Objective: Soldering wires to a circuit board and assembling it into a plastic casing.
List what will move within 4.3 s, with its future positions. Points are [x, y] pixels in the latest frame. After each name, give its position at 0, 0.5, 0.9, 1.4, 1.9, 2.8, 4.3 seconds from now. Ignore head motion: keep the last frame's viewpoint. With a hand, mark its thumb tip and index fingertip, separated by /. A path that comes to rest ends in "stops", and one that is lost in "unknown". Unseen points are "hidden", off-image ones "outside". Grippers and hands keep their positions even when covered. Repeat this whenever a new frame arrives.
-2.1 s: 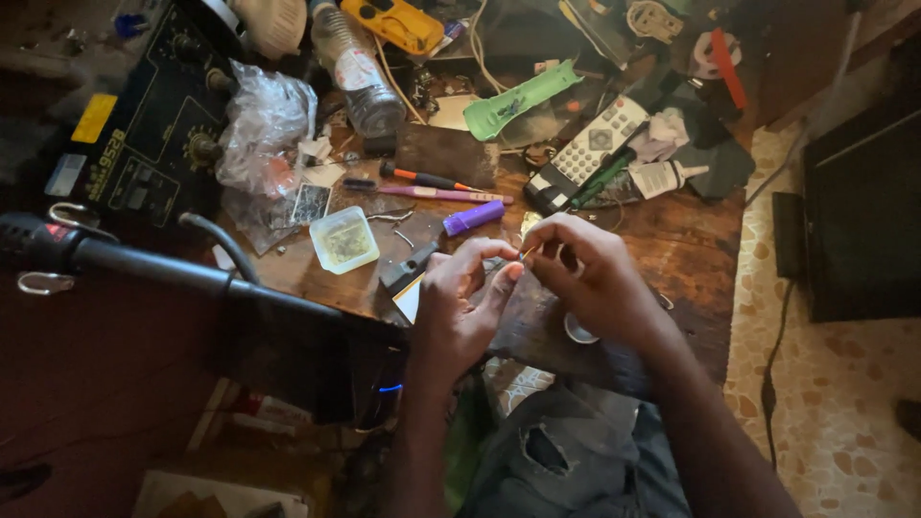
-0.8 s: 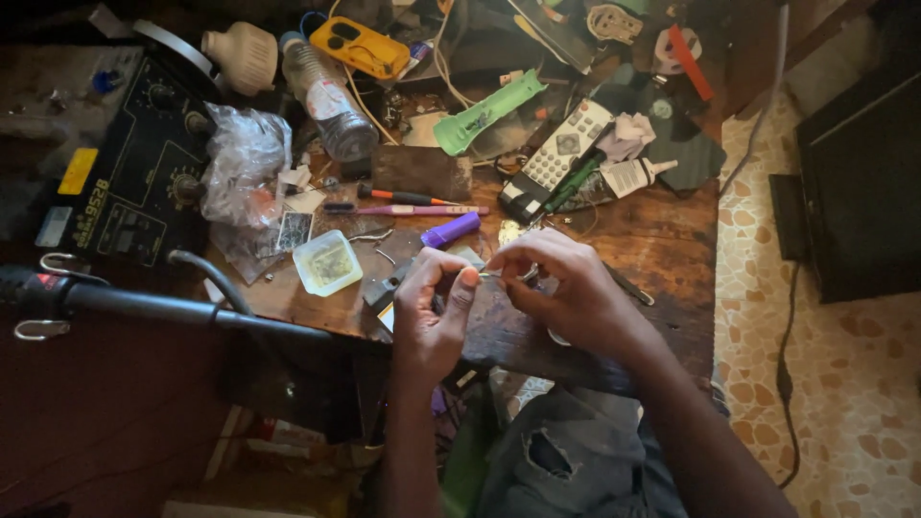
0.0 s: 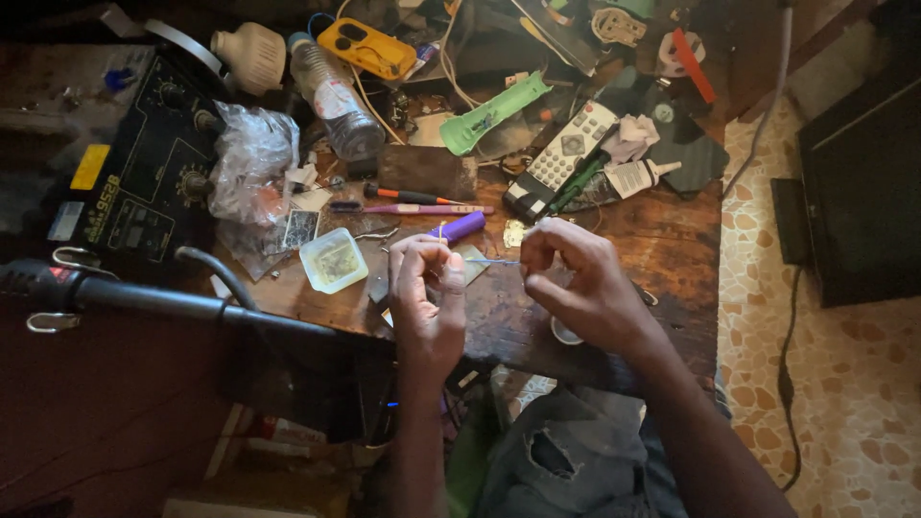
thin blue wire: [482, 260] [504, 265] [505, 259] [485, 259] [514, 252] [498, 250] [455, 228]
left hand: [454, 260]/[454, 269] [504, 276]/[501, 257] [501, 274]/[495, 272] [464, 277]/[468, 281] [499, 263]/[496, 298] [491, 291]/[485, 285] [456, 259]/[463, 246]
right hand: [522, 278]/[520, 267] [516, 278]/[516, 275] [513, 275]/[509, 268] [516, 273]/[518, 267] [516, 270]/[516, 266] [528, 269]/[524, 264] [542, 235]/[541, 207]

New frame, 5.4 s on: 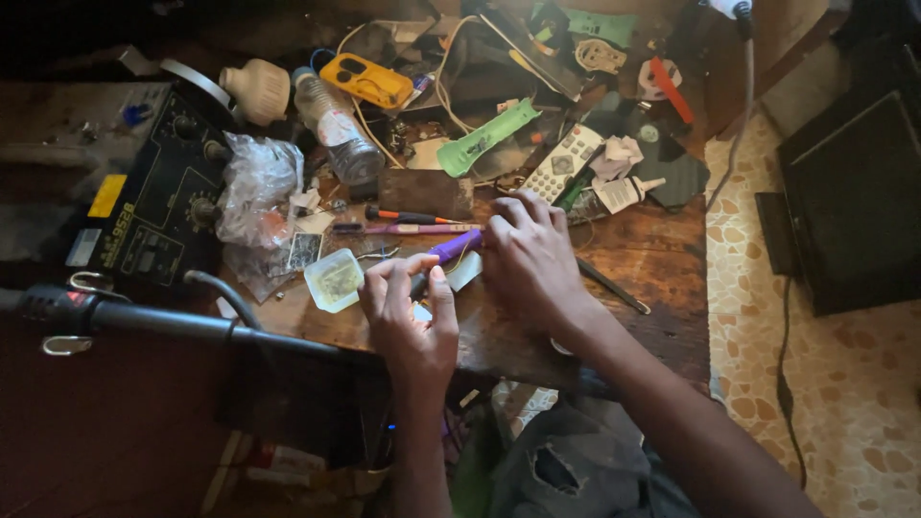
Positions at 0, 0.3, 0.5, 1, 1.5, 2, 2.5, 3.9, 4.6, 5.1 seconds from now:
thin yellow wire: [459, 260] [469, 257] [471, 258] [459, 277] [466, 275] [444, 261] [468, 267] [454, 243] [472, 235] [450, 226]
soldering iron with white handle: [727, 6] [727, 6] [727, 6] [727, 6] [727, 6] [727, 6] [727, 6] [727, 6] [727, 6] [803, 146]
left hand: [433, 273]/[436, 269] [440, 272]/[444, 266] [427, 273]/[433, 266] [487, 280]/[488, 262] [464, 275]/[470, 271] [466, 273]/[471, 271] [503, 284]/[500, 280] [515, 291]/[511, 285] [523, 291]/[523, 287] [522, 293]/[520, 292]
right hand: [483, 250]/[490, 241] [479, 246]/[486, 236] [485, 249]/[489, 232] [495, 281]/[498, 273] [510, 291]/[505, 284] [536, 303]/[543, 291] [516, 265]/[521, 253] [657, 211]/[653, 195] [675, 79]/[743, 9] outside

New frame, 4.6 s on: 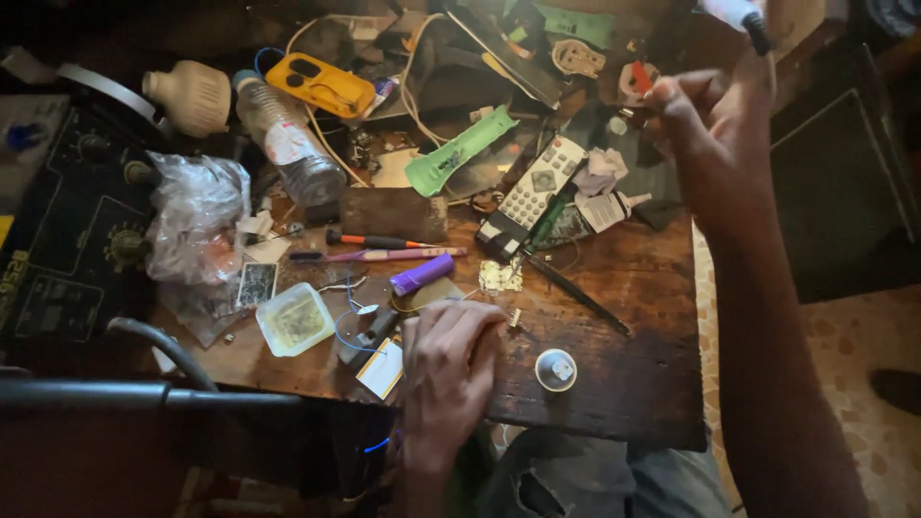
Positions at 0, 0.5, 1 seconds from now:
soldering iron with white handle: [730, 10] [800, 168] [843, 265]
right hand: [669, 91]/[744, 15] outside/[734, 0] [877, 327]/[866, 334]

